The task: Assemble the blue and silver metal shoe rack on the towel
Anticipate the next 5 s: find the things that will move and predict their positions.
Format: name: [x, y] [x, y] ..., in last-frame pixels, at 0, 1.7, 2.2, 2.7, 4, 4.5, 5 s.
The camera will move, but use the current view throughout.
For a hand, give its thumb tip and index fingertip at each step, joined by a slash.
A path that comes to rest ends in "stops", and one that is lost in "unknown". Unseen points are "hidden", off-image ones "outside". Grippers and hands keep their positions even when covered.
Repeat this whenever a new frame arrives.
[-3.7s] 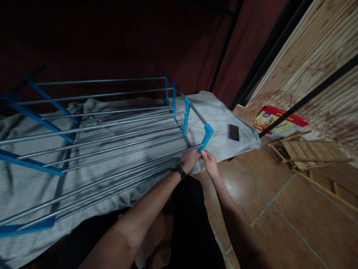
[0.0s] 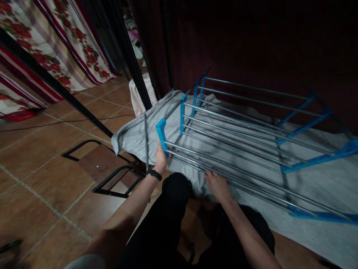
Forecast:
blue and silver metal shoe rack: [232, 143] [232, 142] [232, 143] [232, 143] [230, 134] [232, 134] [246, 138]
right hand: [207, 177]/[204, 170] [208, 176]/[204, 172] [208, 177]/[204, 172] [208, 178]/[204, 172] [210, 176]/[205, 172] [208, 175]/[208, 173] [270, 229]/[263, 222]

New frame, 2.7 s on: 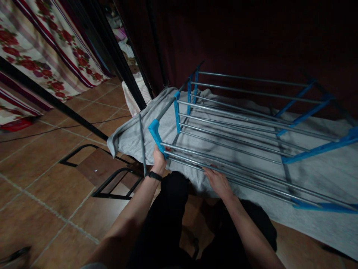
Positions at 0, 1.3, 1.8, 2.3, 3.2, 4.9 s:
blue and silver metal shoe rack: [229, 137] [227, 129] [229, 129] [243, 132] [232, 129] [226, 128]
right hand: [207, 174]/[202, 169] [208, 172]/[203, 168] [207, 172]/[206, 169] [270, 221]/[262, 215] [313, 201]/[302, 196] [302, 198]/[292, 196]

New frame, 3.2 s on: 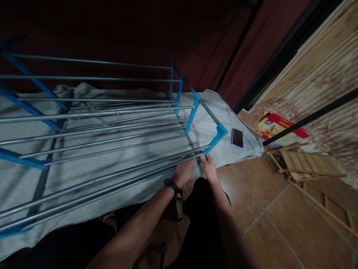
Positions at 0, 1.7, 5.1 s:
blue and silver metal shoe rack: [123, 131] [117, 132] [107, 128]
right hand: [202, 155]/[199, 155] [198, 158]/[195, 159] [182, 155]/[180, 153]

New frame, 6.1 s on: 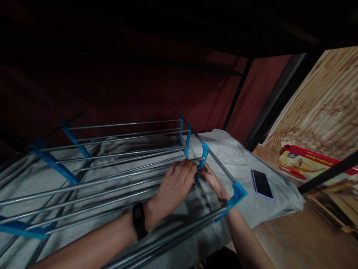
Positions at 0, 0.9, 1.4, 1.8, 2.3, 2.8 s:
left hand: [191, 180]/[197, 168] [188, 161]/[199, 150] [189, 162]/[199, 153] [189, 163]/[198, 156] stops
right hand: [201, 172]/[200, 164] [201, 150]/[197, 149] [203, 146]/[197, 147] [201, 148]/[196, 147] stops

